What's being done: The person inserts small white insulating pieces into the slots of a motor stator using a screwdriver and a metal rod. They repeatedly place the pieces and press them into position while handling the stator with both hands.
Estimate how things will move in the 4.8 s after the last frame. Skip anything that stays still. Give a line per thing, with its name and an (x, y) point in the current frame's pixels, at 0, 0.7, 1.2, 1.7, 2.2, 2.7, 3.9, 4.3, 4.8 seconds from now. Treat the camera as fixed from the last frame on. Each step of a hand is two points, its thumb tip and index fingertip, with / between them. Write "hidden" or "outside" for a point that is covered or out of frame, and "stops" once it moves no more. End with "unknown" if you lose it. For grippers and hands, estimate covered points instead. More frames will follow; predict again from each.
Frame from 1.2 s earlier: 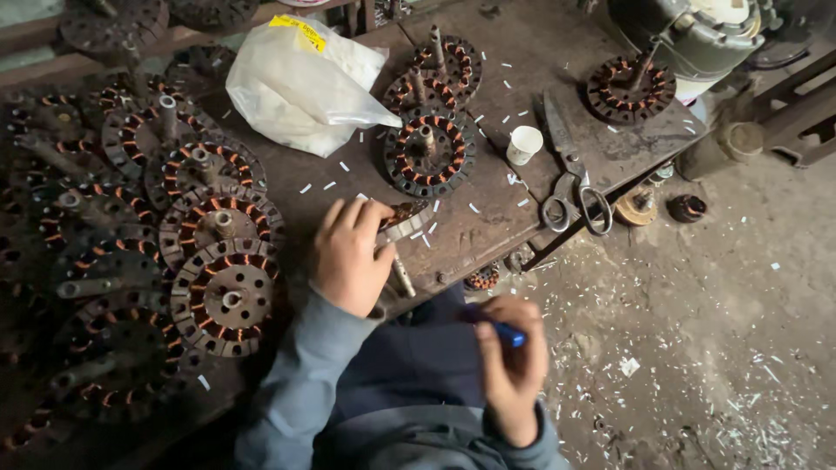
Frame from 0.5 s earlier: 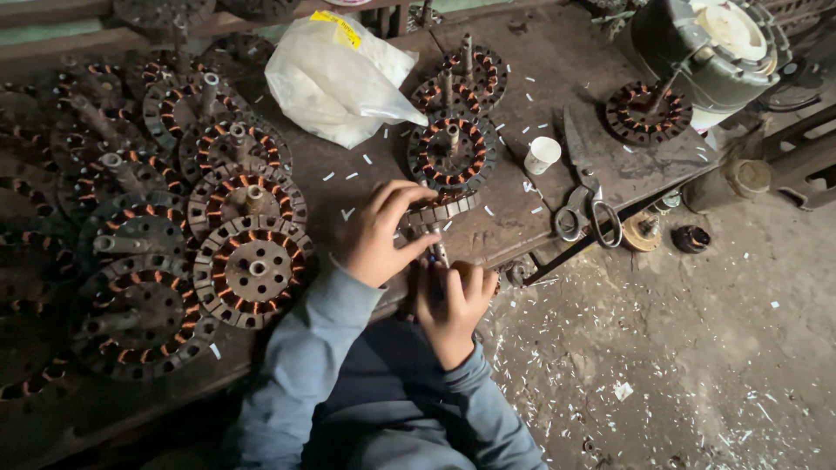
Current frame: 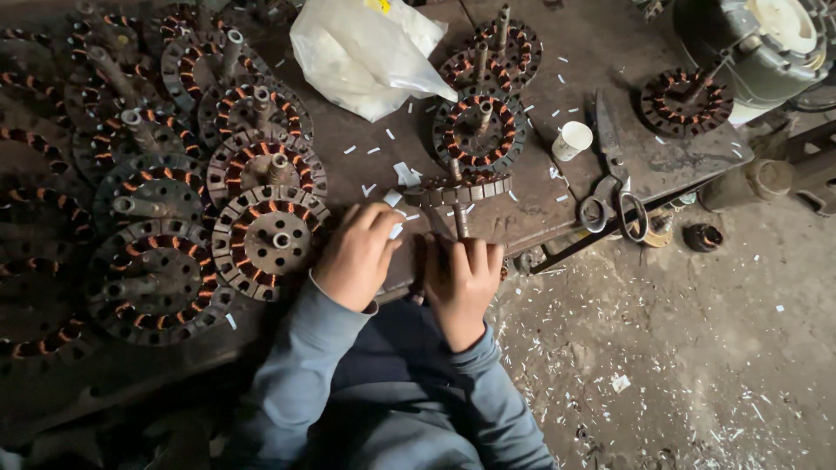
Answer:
large metal scissors: (614, 174) (615, 166) (599, 249) (503, 341) (459, 353) (464, 359) (468, 360) (598, 314) (637, 180)
small white insulating piece: (396, 231) (390, 234) (384, 234) (375, 240) (374, 239) (399, 256) (470, 328) (470, 317) (466, 329)
left hand: (395, 239)/(403, 219) (392, 240)/(396, 224) (392, 239)/(389, 232) (380, 242)/(381, 233) (386, 240)/(377, 232) (405, 265)/(399, 250) (465, 337)/(468, 321) (466, 328)/(470, 310) (460, 335)/(468, 321)
right hand: (430, 242)/(442, 241) (592, 199)/(619, 189) (566, 278)/(561, 284) (467, 386)/(460, 372) (421, 380)/(431, 360) (422, 382)/(444, 335) (441, 389)/(456, 392) (548, 334)/(555, 349) (618, 190)/(621, 210)

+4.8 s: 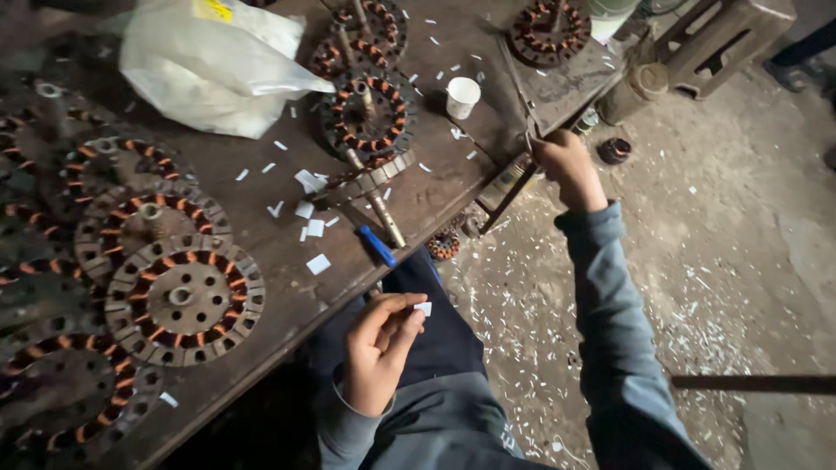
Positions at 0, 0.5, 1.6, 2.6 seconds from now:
large metal scissors: (529, 115) (512, 102) stops
copper-wound stator with shaft: (366, 180) (366, 180) (376, 181) (385, 179)
small white insulating piece: (422, 309) (396, 273) (394, 192) hidden
left hand: (418, 318)/(421, 301) (390, 284)/(393, 263) (380, 203)/(366, 170) (378, 208)/(377, 161)
right hand: (516, 130)/(525, 148) (476, 217)/(473, 185) (414, 197)/(410, 187) (410, 224)/(401, 202)

